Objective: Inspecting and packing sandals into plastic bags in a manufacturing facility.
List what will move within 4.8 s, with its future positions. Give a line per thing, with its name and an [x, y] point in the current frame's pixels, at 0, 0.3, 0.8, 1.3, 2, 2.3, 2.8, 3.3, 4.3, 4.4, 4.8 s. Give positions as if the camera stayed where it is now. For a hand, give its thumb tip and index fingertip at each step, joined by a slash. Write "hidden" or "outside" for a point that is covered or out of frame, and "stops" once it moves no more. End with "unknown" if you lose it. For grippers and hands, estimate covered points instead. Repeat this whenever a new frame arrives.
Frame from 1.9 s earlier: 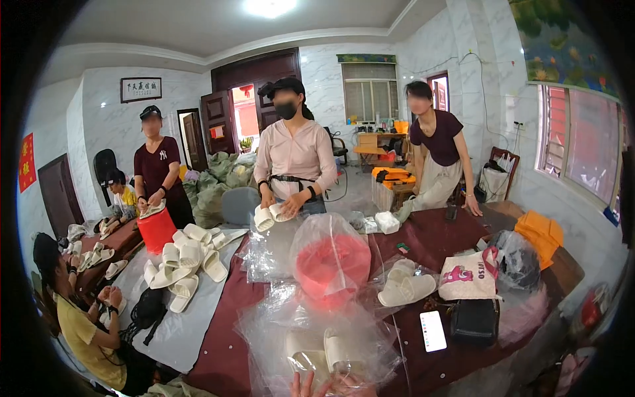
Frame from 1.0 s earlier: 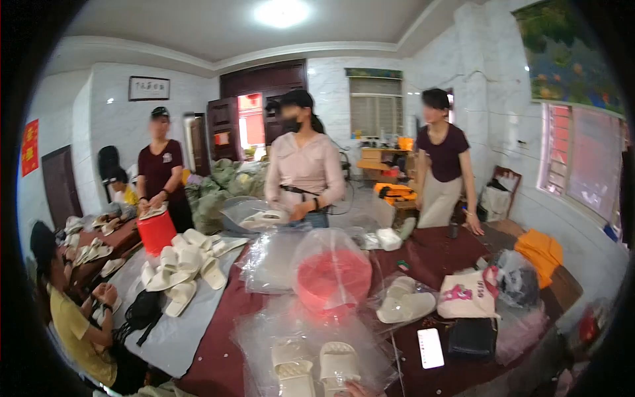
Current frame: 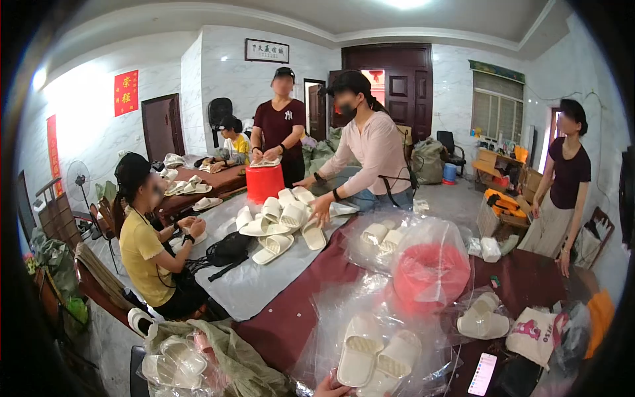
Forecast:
bagged pair of cream sandals: [377, 357] [372, 358] [360, 351] [366, 335] [439, 364] [506, 320] [483, 312] [489, 313] stops
cream slide sandal: hidden hidden hidden hidden hidden hidden hidden hidden [359, 266] [364, 265] [394, 304]
cream slide sandal: hidden hidden hidden hidden [308, 316] [308, 316] [308, 316] [308, 316] [308, 316] [308, 316] [388, 347]
left hand: [349, 384]/[352, 379] [339, 384]/[348, 384] [367, 388]/[367, 389] outside/[376, 384] outside outside/[389, 380] outside/[386, 388] [353, 368]/[352, 341] [348, 256]/[363, 254] [349, 257]/[364, 254] [364, 299]/[380, 294]
right hand: outside [420, 391]/[419, 386] [403, 385]/[408, 373] [399, 389]/[413, 370] [433, 396]/[444, 381] [503, 345]/[516, 336] [460, 325]/[489, 304] [413, 344]/[408, 333] [394, 385]/[410, 363] [391, 386]/[408, 362] [397, 356]/[408, 343]

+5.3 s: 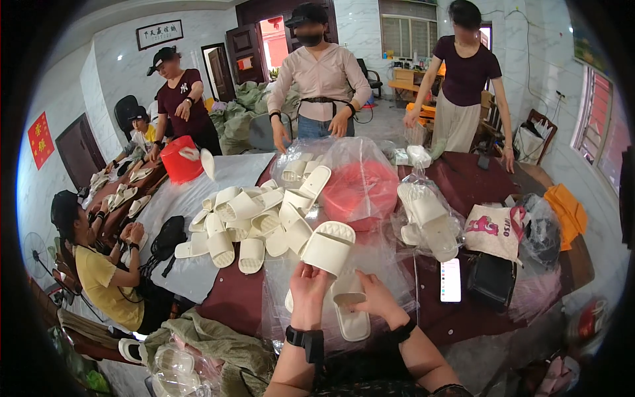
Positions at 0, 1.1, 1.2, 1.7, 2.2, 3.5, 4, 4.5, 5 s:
cream slide sandal: [321, 260] [344, 279] [349, 281] [394, 267] [440, 310] [434, 314] [408, 305] [403, 318] [428, 318]
cream slide sandal: [350, 306] [376, 277] [380, 268] [427, 252] hidden hidden hidden [421, 304] hidden
clear plastic bag: hidden hidden hidden [332, 278] [332, 278] [332, 285] [337, 304] [330, 290] [337, 295]
left hand: [298, 259]/[308, 253] [351, 324]/[329, 295] [348, 323]/[326, 296] [356, 324]/[359, 308] [347, 316]/[349, 310] [349, 333]/[359, 327] [382, 361]/[393, 353] [366, 285]/[344, 241] [329, 311]/[333, 289]
right hand: [352, 298]/[359, 274] [353, 274]/[366, 281] [359, 273]/[370, 281] [415, 267]/[417, 268] [453, 302]/[451, 294] [445, 307]/[439, 304] [414, 297]/[404, 294] [421, 309]/[411, 307] [433, 309]/[423, 310]

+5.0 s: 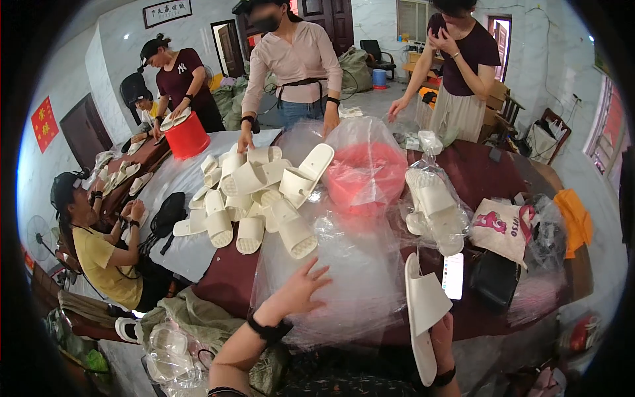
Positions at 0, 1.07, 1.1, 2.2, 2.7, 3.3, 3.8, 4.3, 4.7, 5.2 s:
cream slide sandal: [425, 316] [369, 346] [367, 348] [330, 288] [326, 288] [325, 283] [424, 205] [435, 212] stops
cream slide sandal: hidden [402, 326] [400, 328] [356, 273] [359, 266] [355, 263] [448, 182] [449, 244] stops
clear plastic bag: [332, 283] [333, 275] [334, 275] [351, 284] [350, 276] [349, 271] [439, 203] [441, 227] stops
cream slide sandal: [250, 232] [250, 232] [250, 232] [250, 232] [249, 238] [270, 233] [312, 242] [346, 246] [347, 246] [342, 244]
cream slide sandal: [293, 227] [293, 227] [293, 227] [293, 227] [293, 227] [270, 263] [277, 258] [317, 255] [316, 260] [306, 255]
left hand: [324, 299]/[329, 276] [342, 296]/[346, 288] [344, 294]/[347, 286] [287, 266]/[277, 249] [265, 238]/[258, 221] [274, 241]/[266, 236] [264, 239]/[277, 236] [340, 255]/[335, 249] [341, 296]/[328, 272] [323, 291]/[315, 272]
right hand: [431, 306]/[420, 306] [384, 341]/[394, 337] [382, 344]/[392, 340] [369, 368]/[359, 356] [336, 294]/[355, 270] [334, 275]/[343, 280] [448, 193]/[454, 203] [359, 274]/[368, 260] [355, 272]/[368, 263] [343, 263]/[356, 266]

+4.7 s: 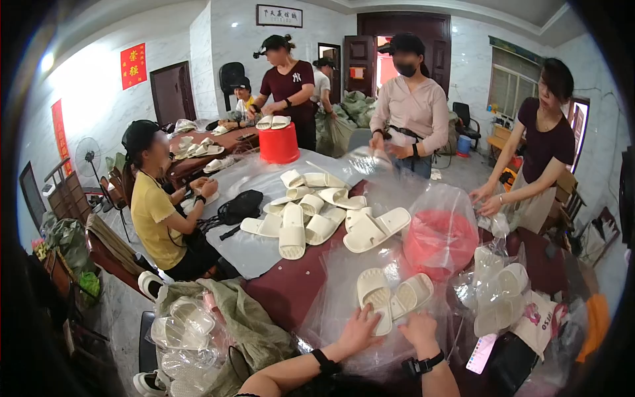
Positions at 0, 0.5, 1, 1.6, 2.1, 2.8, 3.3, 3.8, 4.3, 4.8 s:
cream slide sandal: [409, 297] [406, 294] [401, 298] [400, 309] [407, 307] [422, 331] [432, 327] [414, 330] [415, 336] [415, 337]
cream slide sandal: [375, 300] [370, 293] [368, 302] [369, 303] [376, 309] [389, 334] [401, 341] [384, 334] [384, 344] [383, 345]
clear plastic bag: hidden [386, 316] [386, 316] [386, 316] [386, 316] [386, 316] [386, 316] [386, 316] [363, 302] [364, 303]
left hand: [381, 339]/[379, 314] [369, 329]/[368, 310] [364, 339]/[368, 321] [359, 342]/[368, 323] [360, 347]/[364, 324] [362, 357]/[368, 333] [363, 355]/[368, 335] [361, 360]/[367, 334] [358, 352]/[365, 341] [364, 356]/[365, 342]
right hand: [401, 322]/[414, 318] [396, 310]/[404, 317] [410, 306]/[417, 310] [403, 307]/[411, 305] [390, 303]/[396, 308] [403, 328]/[411, 333] [413, 339]/[421, 331] [398, 340]/[407, 343] stops

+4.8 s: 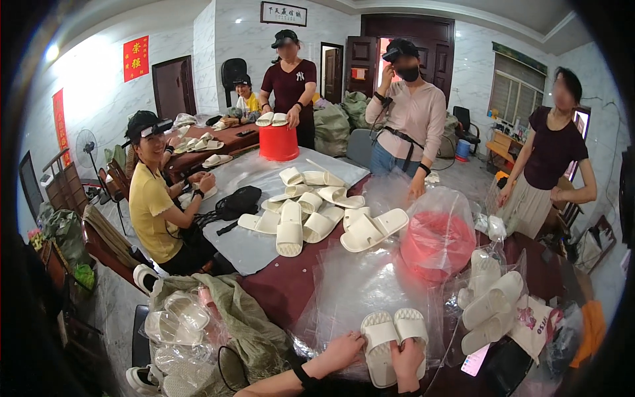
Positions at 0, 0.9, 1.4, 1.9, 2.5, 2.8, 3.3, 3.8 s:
cream slide sandal: [380, 347] [381, 348] [381, 347] [380, 342] [383, 338] [379, 327] [380, 333] [387, 345]
clear plastic bag: [365, 303] [364, 299] [362, 299] [365, 287] [373, 280] [400, 281] [382, 285] [347, 318]

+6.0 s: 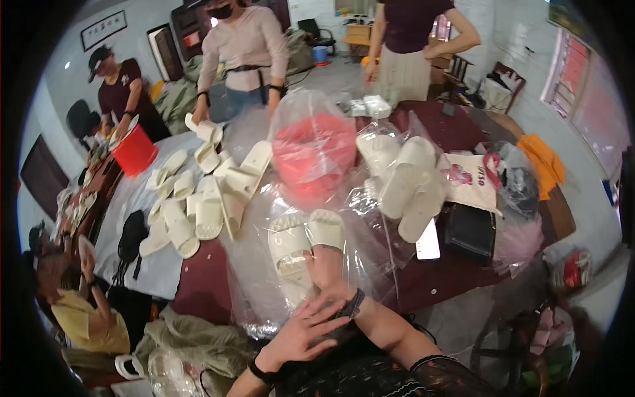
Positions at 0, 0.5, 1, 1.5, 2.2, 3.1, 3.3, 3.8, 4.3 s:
cream slide sandal: [327, 243] [437, 170] [428, 171] [437, 184] stops
cream slide sandal: [292, 256] [403, 166] [413, 175] [418, 179] stops
clear plastic bag: [303, 260] [414, 183] [419, 177] [427, 178] stops
cream slide sandal: [208, 208] [208, 208] [208, 208] [208, 208] [169, 158] [299, 279] [294, 282] [291, 280] [287, 277]
cream slide sandal: [230, 206] [230, 206] [230, 206] [230, 206] [230, 206] [230, 206] [230, 206] [294, 233] [314, 256]
left hand: [334, 344]/[346, 315] [312, 310]/[299, 281] [311, 310]/[298, 283] [308, 307]/[293, 276] [161, 189]/[155, 182] [277, 261]/[250, 243] [305, 305]/[267, 277] unknown
right hand: [306, 251]/[315, 252] [422, 159]/[426, 174] [422, 186]/[431, 176] [318, 306]/[313, 285] [319, 304]/[320, 282] [324, 309]/[320, 284] [333, 298]/[337, 290] [285, 243]/[291, 241] [297, 267]/[306, 260]

